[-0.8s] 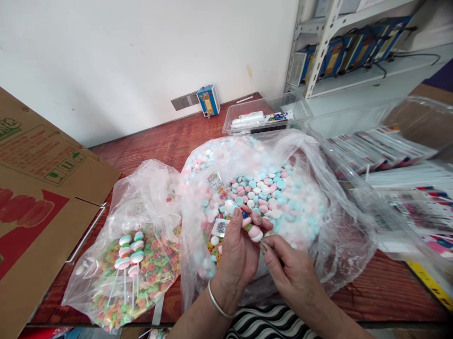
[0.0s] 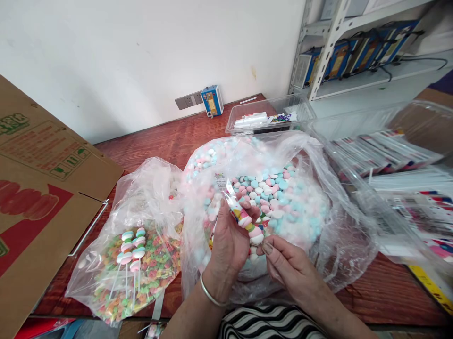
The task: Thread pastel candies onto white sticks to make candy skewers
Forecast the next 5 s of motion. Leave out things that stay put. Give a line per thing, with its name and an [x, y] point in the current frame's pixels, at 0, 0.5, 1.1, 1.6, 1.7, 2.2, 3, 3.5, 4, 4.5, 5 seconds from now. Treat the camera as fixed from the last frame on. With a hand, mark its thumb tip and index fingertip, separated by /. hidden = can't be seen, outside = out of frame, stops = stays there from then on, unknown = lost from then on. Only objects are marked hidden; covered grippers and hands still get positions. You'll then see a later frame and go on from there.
pastel candy skewer: [247, 224] [249, 225] [249, 225] [249, 226] [249, 228] [247, 232] [248, 230] [244, 223] [245, 220] [241, 217] [244, 212]
clear printed candy wrapper: [234, 203] [236, 210] [234, 205] [232, 209] [232, 208] [230, 211] [232, 207] [228, 208] [234, 206] [233, 208] [236, 202]
left hand: [227, 198]/[241, 196] [224, 196]/[238, 202] [234, 195]/[240, 197] [230, 197]/[240, 206] [233, 198]/[243, 207] [232, 202]/[248, 212] [240, 204]/[251, 211] [230, 199]/[237, 200] [256, 214]/[248, 201] [245, 201]/[247, 196] [252, 202]/[256, 202]
right hand: [264, 243]/[263, 259] [265, 249]/[263, 262] [266, 247]/[264, 261] [266, 248]/[262, 227] [265, 250]/[256, 222] [261, 250]/[249, 224] [262, 254]/[248, 227] [264, 251]/[260, 242] [266, 253]/[262, 244] [264, 256]/[256, 246] [264, 248]/[256, 242]

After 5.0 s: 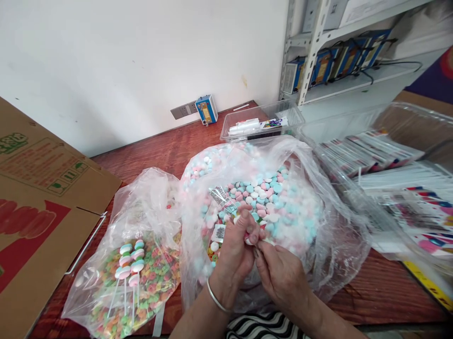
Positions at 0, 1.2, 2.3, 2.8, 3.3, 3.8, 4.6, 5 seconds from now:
clear printed candy wrapper: [231, 209] [228, 207] [232, 206] [234, 216] [232, 220] [237, 222] [239, 221] [241, 213]
left hand: [245, 208]/[250, 207] [232, 203]/[241, 204] [246, 208]/[254, 210] [232, 196]/[233, 198] [230, 201]/[232, 197] [237, 205]/[239, 207] [231, 206]/[235, 203] [248, 230]/[242, 222]
right hand: [260, 253]/[253, 248] [257, 248]/[253, 254] [258, 238]/[255, 251] [256, 249]/[254, 264] [254, 244]/[253, 259] [254, 240]/[254, 250] [252, 239]/[254, 251] [250, 242]/[241, 244]

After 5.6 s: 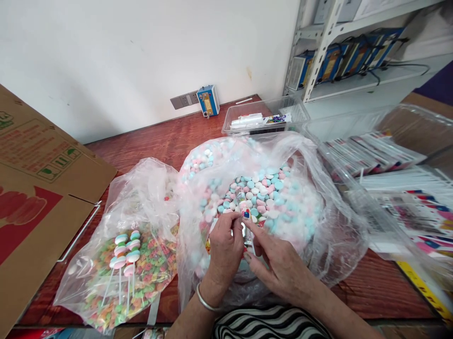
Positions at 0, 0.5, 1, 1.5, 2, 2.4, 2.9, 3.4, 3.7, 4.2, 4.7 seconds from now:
pastel candy skewer: [245, 209] [247, 211] [248, 211] [261, 217] [256, 220] [251, 218] [252, 212] [247, 218] [248, 219] [243, 214] [247, 219]
clear printed candy wrapper: [245, 208] [247, 210] [248, 210] [260, 209] [248, 213] [246, 212] [249, 209] [245, 214] [244, 215] [238, 208] [242, 211]
left hand: [237, 219]/[242, 216] [243, 221]/[245, 220] [240, 223]/[243, 222] [257, 237]/[262, 235] [267, 253]/[278, 252] [260, 234]/[264, 233] [261, 233]/[252, 217] [249, 233]/[251, 232] [257, 243]/[265, 242] [254, 226]/[262, 224] [261, 235]/[269, 225]
right hand: [251, 253]/[244, 221] [253, 237]/[248, 219] [258, 243]/[245, 224] [270, 254]/[270, 274] [271, 244]/[269, 262] [268, 246]/[263, 249] [269, 245]/[265, 253] [265, 253]/[261, 252] [266, 249]/[260, 247] [264, 248]/[258, 234] [264, 235]/[266, 253]

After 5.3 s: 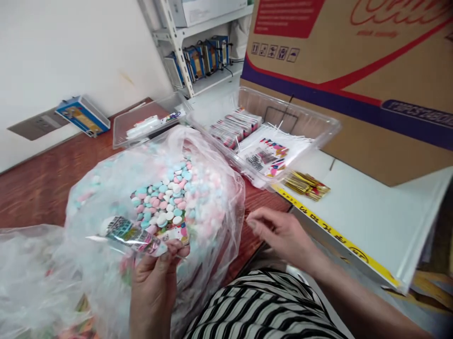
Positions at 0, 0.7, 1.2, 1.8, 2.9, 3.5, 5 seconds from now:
pastel candy skewer: [144, 242] [201, 233] [203, 230] [205, 238] [199, 222] [193, 218] [163, 281]
clear printed candy wrapper: [131, 236] [200, 229] [204, 226] [211, 233] [203, 215] [194, 211] [162, 278]
gold twist tie: hidden hidden hidden [264, 207] [190, 242] [191, 237] hidden
left hand: [175, 248]/[173, 247] [208, 255]/[210, 254] [199, 252]/[201, 248] [184, 256]/[193, 247] [187, 242]/[189, 238] [191, 239]/[192, 234] outside/[184, 277]
right hand: [249, 223]/[245, 228] [262, 229]/[265, 233] [264, 224]/[265, 231] [263, 210]/[261, 207] [198, 242]/[202, 253] [197, 234]/[201, 243] [178, 265]/[187, 273]

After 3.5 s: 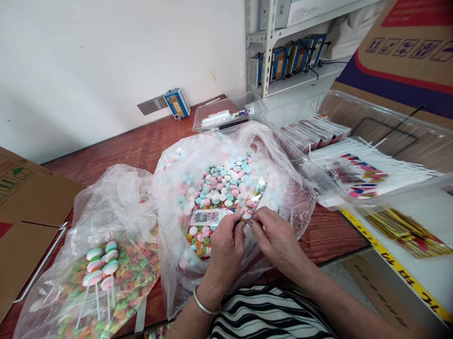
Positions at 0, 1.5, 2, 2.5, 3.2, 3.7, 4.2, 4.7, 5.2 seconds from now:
pastel candy skewer: [251, 205] [232, 239] [182, 281] hidden hidden hidden hidden hidden hidden
clear printed candy wrapper: [254, 200] [232, 237] [180, 283] hidden hidden hidden hidden hidden hidden
clear printed candy wrapper: [211, 218] hidden hidden [212, 216] [201, 214] [205, 220] [174, 240] [158, 252] [163, 246]
left hand: [245, 222]/[246, 219] [213, 270]/[249, 246] [184, 283]/[187, 278] [166, 338]/outside [216, 216]/[220, 200] [211, 213]/[207, 214] [177, 231]/[177, 233] [163, 239]/[170, 244] [167, 236]/[171, 239]
right hand: [252, 221]/[252, 230] [241, 235]/[247, 246] [202, 263]/[201, 265] [230, 212]/[227, 205] [229, 201]/[221, 198] [223, 210]/[234, 222] [202, 235]/[195, 233] [179, 239]/[180, 252] [184, 241]/[177, 243]

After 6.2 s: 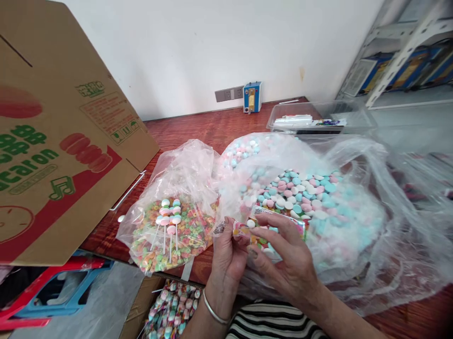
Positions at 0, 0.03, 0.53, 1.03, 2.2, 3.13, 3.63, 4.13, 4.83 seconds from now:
clear printed candy wrapper: [231, 229] [227, 230] [121, 287] [169, 234] [213, 228] [222, 224] [221, 224] [221, 224] [238, 218]
pastel candy skewer: [176, 211] [176, 211] [177, 212] [214, 225] hidden [266, 247] [267, 244] [267, 241] [261, 239]
right hand: [255, 244]/[251, 230] [256, 240]/[251, 228] [174, 236]/[179, 240] [239, 248]/[248, 266] unknown

